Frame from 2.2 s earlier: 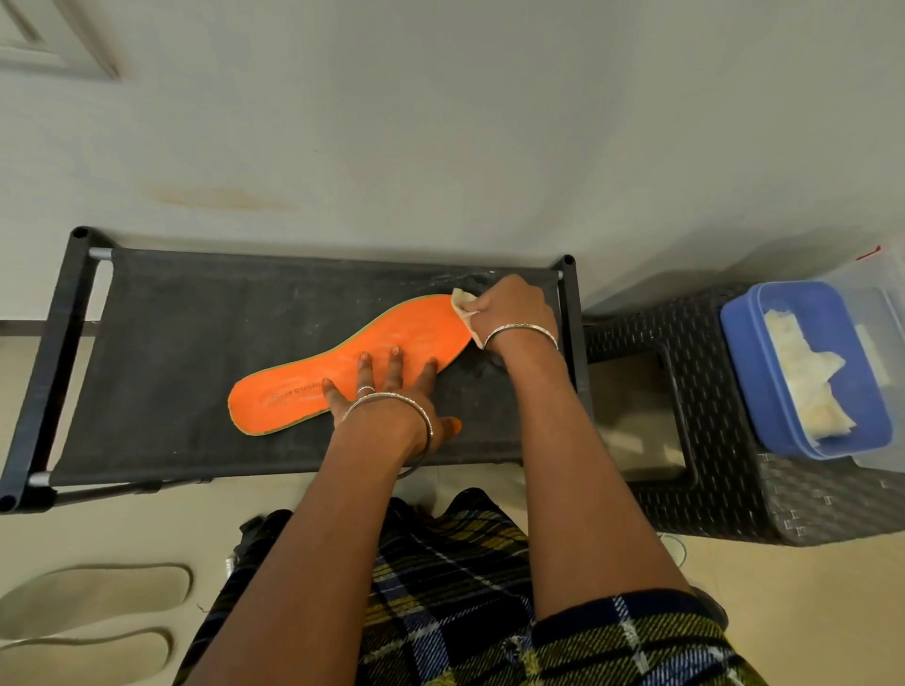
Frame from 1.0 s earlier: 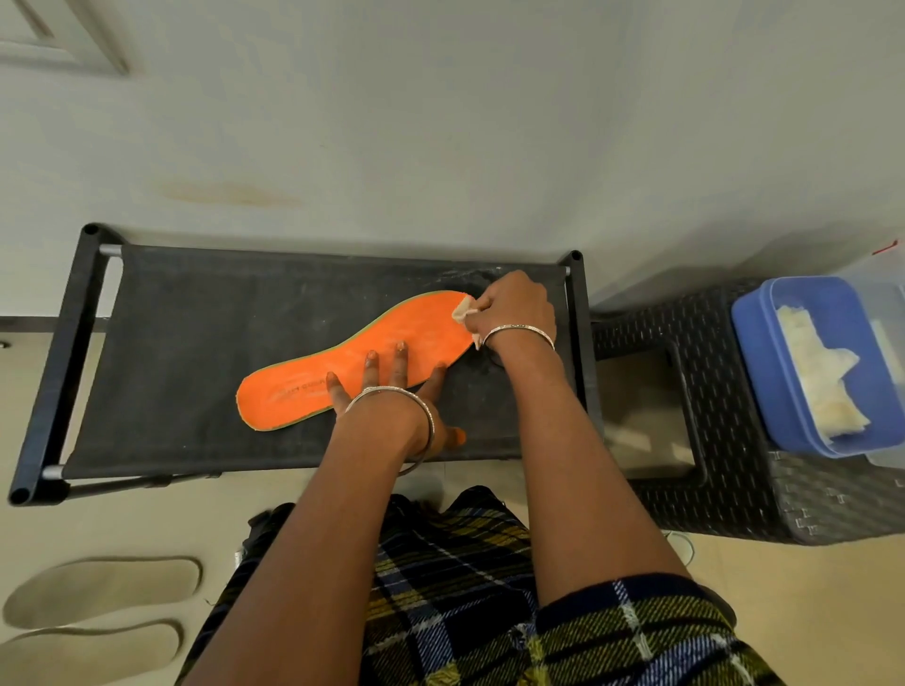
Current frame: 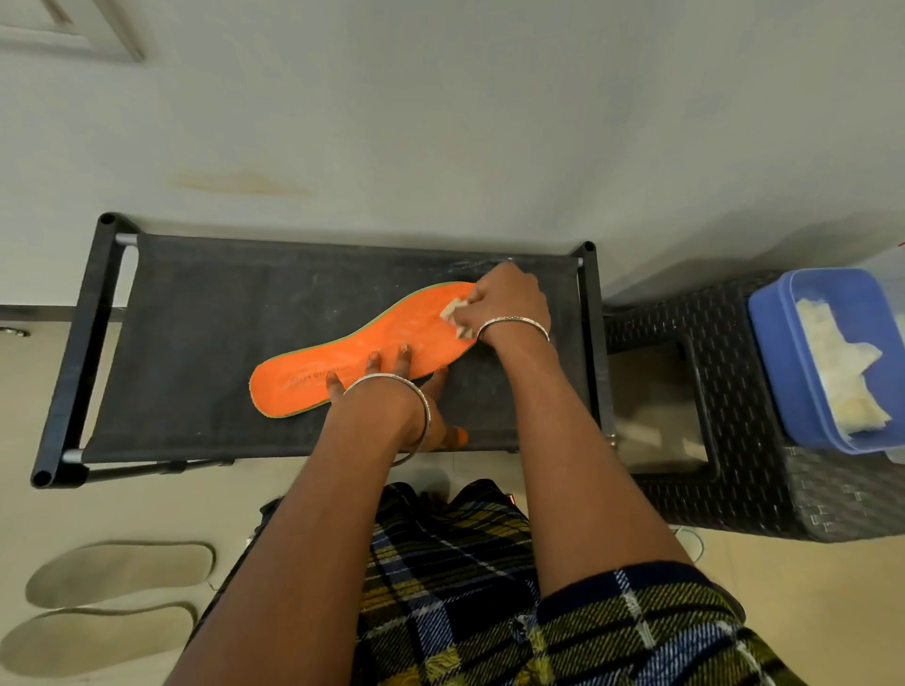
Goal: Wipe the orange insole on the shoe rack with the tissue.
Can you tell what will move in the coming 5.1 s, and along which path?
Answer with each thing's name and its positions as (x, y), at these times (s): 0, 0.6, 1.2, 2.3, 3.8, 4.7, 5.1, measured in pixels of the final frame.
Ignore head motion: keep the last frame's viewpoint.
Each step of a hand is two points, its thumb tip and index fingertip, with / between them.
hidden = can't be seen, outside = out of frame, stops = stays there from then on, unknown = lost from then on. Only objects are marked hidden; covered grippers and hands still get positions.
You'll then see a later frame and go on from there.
crumpled white tissue: (457, 315) (448, 350) (447, 320) (456, 278) (477, 312) (420, 336) (450, 312)
left hand: (456, 434)/(441, 365) (452, 430)/(437, 361) (451, 427)/(437, 362) (448, 393)/(423, 344) (442, 426)/(431, 364) (432, 422)/(421, 361) (431, 420)/(417, 358)
right hand: (447, 317)/(468, 302) (442, 345)/(470, 314) (448, 311)/(459, 302) (475, 264)/(467, 262) (481, 311)/(499, 295) (414, 335)/(426, 313) (445, 305)/(459, 298)

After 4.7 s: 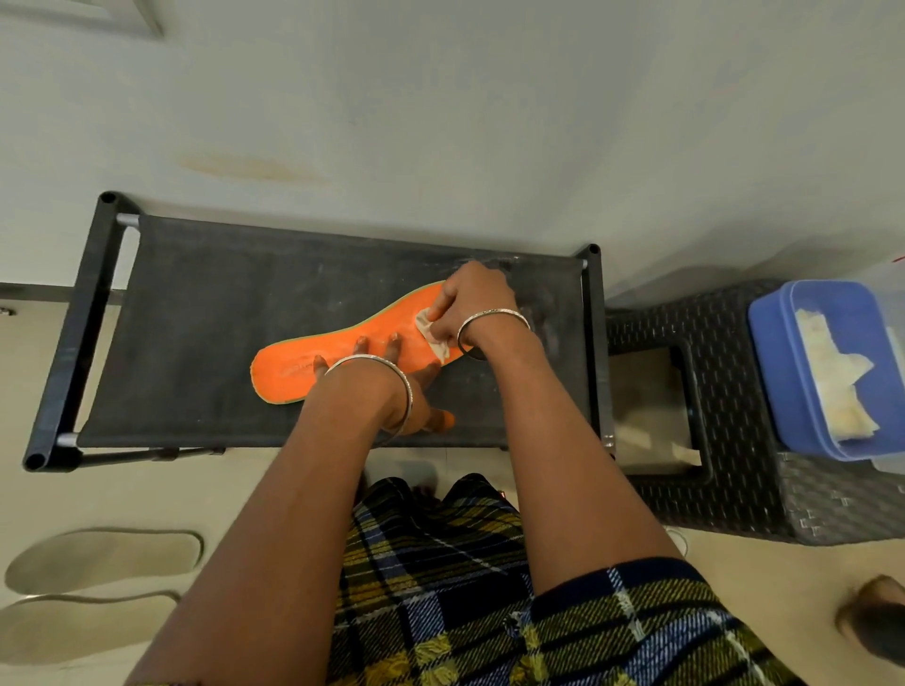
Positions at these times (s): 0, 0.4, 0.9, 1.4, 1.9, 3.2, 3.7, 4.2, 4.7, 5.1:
crumpled white tissue: (431, 332) (461, 310) (453, 309) (428, 313) (411, 321) (449, 290) (437, 290) (423, 304) (416, 321) (432, 304)
left hand: (443, 419)/(431, 358) (442, 417)/(428, 354) (431, 418)/(421, 357) (425, 416)/(415, 356) (423, 416)/(413, 356) (424, 421)/(414, 358) (430, 421)/(414, 351) (449, 422)/(412, 347) (455, 422)/(418, 347) (456, 413)/(415, 340)
right hand: (425, 332)/(438, 310) (457, 302)/(470, 297) (450, 297)/(452, 293) (427, 303)/(427, 300) (411, 318)/(410, 312) (453, 287)/(452, 281) (441, 293)/(439, 286) (422, 305)/(422, 301) (415, 316)/(419, 313) (429, 300)/(437, 294)

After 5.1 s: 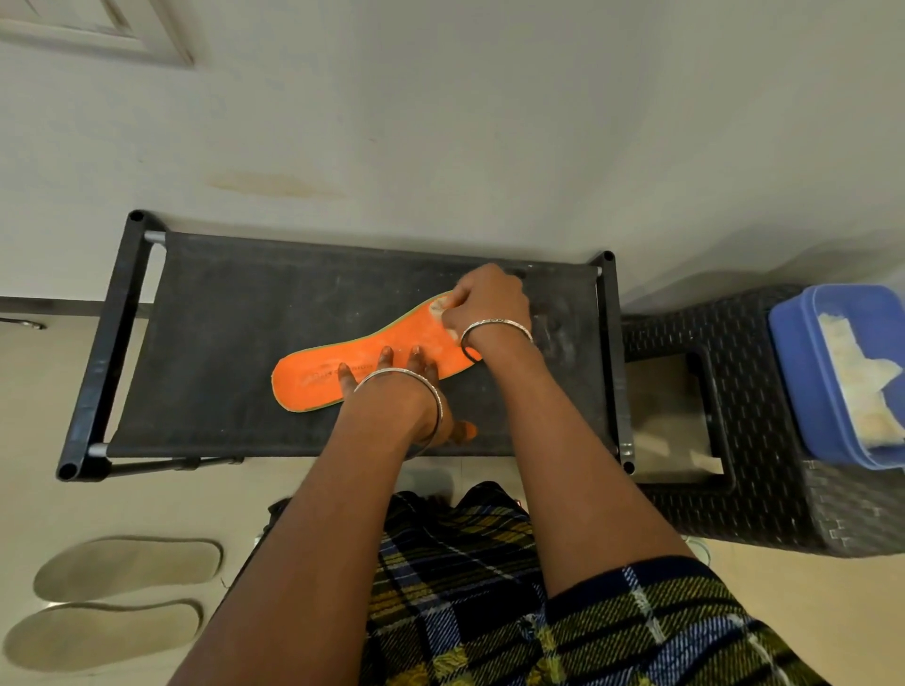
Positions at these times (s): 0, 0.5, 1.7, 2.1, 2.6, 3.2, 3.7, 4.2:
crumpled white tissue: (443, 311) (432, 314) (481, 302) (488, 324) (494, 332) (455, 355) (445, 369) (448, 358)
left hand: (468, 420)/(426, 347) (462, 424)/(436, 353) (459, 421)/(435, 351) (462, 418)/(436, 348) (464, 417)/(436, 348) (458, 425)/(431, 353) (448, 436)/(425, 363) (449, 433)/(423, 361)
right hand: (440, 308)/(448, 301) (430, 307)/(432, 307) (482, 294)/(492, 290) (483, 312)/(511, 296) (493, 319)/(522, 302) (455, 350)/(455, 346) (441, 368)/(447, 353) (437, 354)/(448, 339)

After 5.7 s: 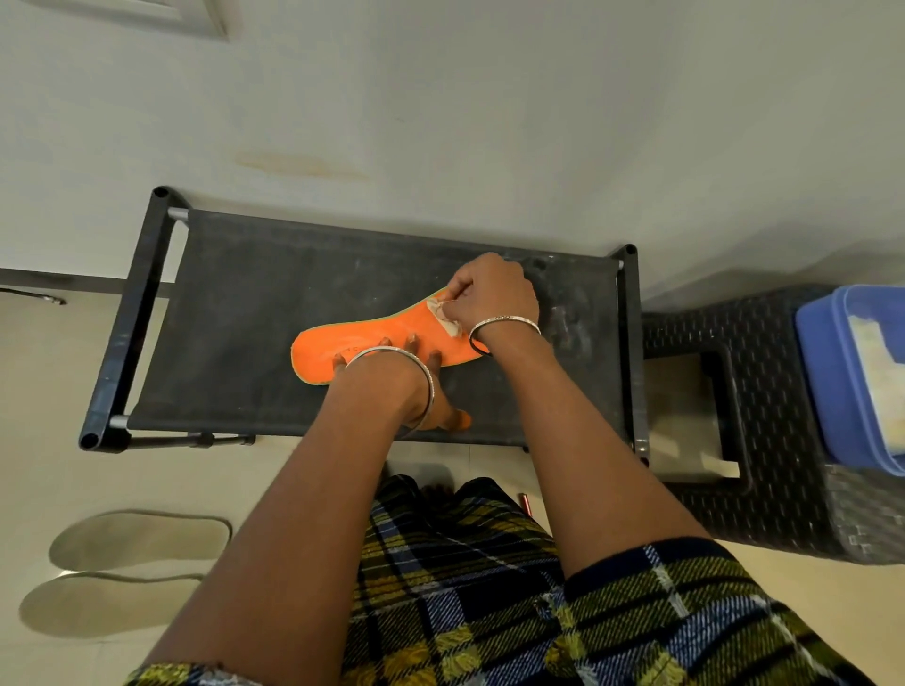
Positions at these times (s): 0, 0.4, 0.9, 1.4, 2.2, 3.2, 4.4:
crumpled white tissue: (443, 314) (456, 338) (472, 323) (502, 337) (477, 316) (473, 295) (456, 342)
right hand: (446, 307)/(444, 302) (450, 334)/(464, 314) (475, 318)/(499, 288) (499, 336)/(526, 310) (470, 310)/(491, 294) (472, 284)/(475, 285) (453, 337)/(461, 326)

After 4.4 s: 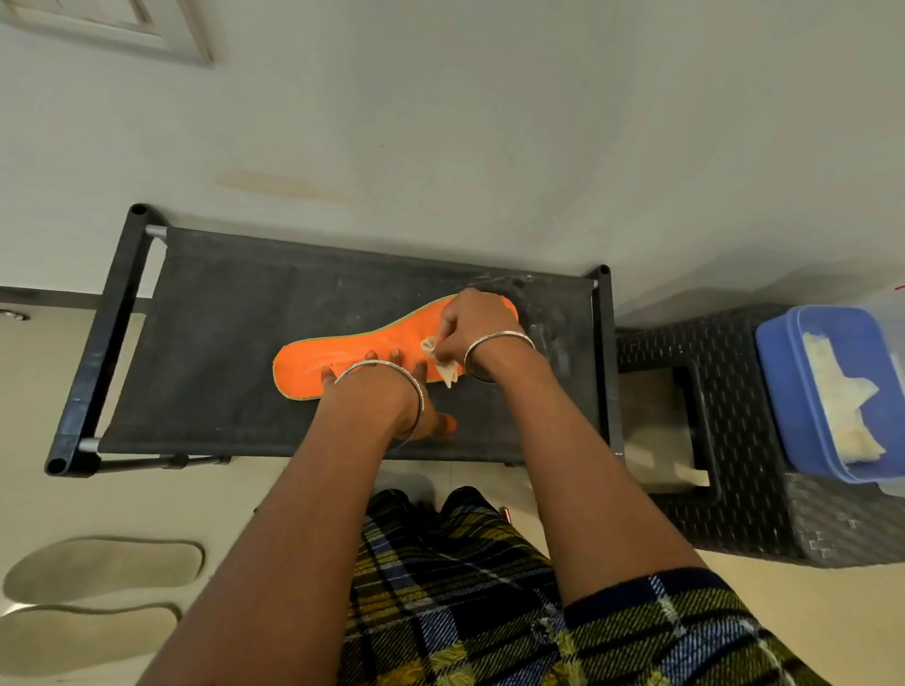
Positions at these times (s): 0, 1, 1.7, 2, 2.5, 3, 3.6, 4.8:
crumpled white tissue: (438, 359) (468, 322) (446, 321) (435, 319) (449, 311) (462, 300) (439, 337) (534, 325)
left hand: (448, 423)/(424, 355) (450, 421)/(419, 356) (446, 421)/(418, 356) (446, 420)/(418, 356) (446, 419)/(419, 355) (444, 419)/(418, 357) (445, 420)/(416, 356) (431, 296)/(424, 301)
right hand: (436, 354)/(443, 343) (465, 307)/(472, 307) (448, 307)/(449, 307) (439, 309)/(437, 308) (451, 306)/(447, 303) (469, 303)/(466, 298) (438, 329)/(446, 322) (537, 321)/(543, 321)

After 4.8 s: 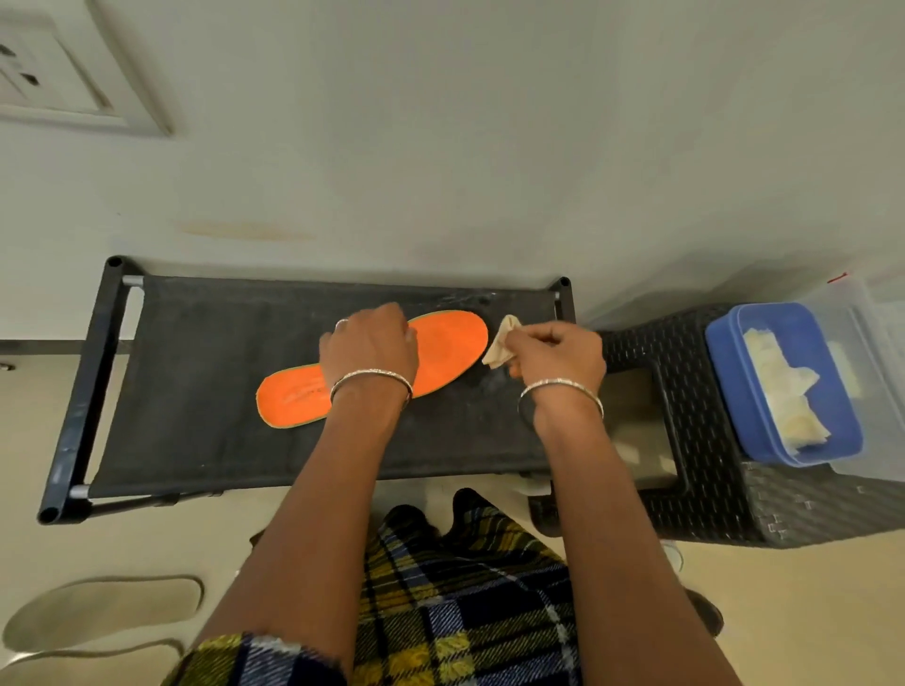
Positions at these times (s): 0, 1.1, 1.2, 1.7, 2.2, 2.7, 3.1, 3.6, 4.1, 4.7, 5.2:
orange insole: (376, 368) (423, 302) (417, 305) (428, 350) (421, 352) stops
crumpled white tissue: (501, 342) (532, 282) (528, 278) (489, 302) (443, 330) (445, 352) (446, 360) (460, 361) (461, 347) (412, 366) (420, 347)
left hand: (404, 323)/(398, 328) (391, 314)/(400, 321) (396, 330)/(407, 332) (431, 382)/(439, 382) (449, 429)/(412, 363) (443, 431)/(411, 373) stops
right hand: (503, 339)/(508, 339) (540, 271)/(546, 279) (536, 268)/(543, 277) (485, 302)/(485, 300) (440, 345)/(445, 319) (443, 348)/(457, 341) (441, 356)/(457, 350) (454, 351)/(479, 344) (453, 336)/(482, 332) (415, 359)/(415, 354) (415, 339)/(420, 336)

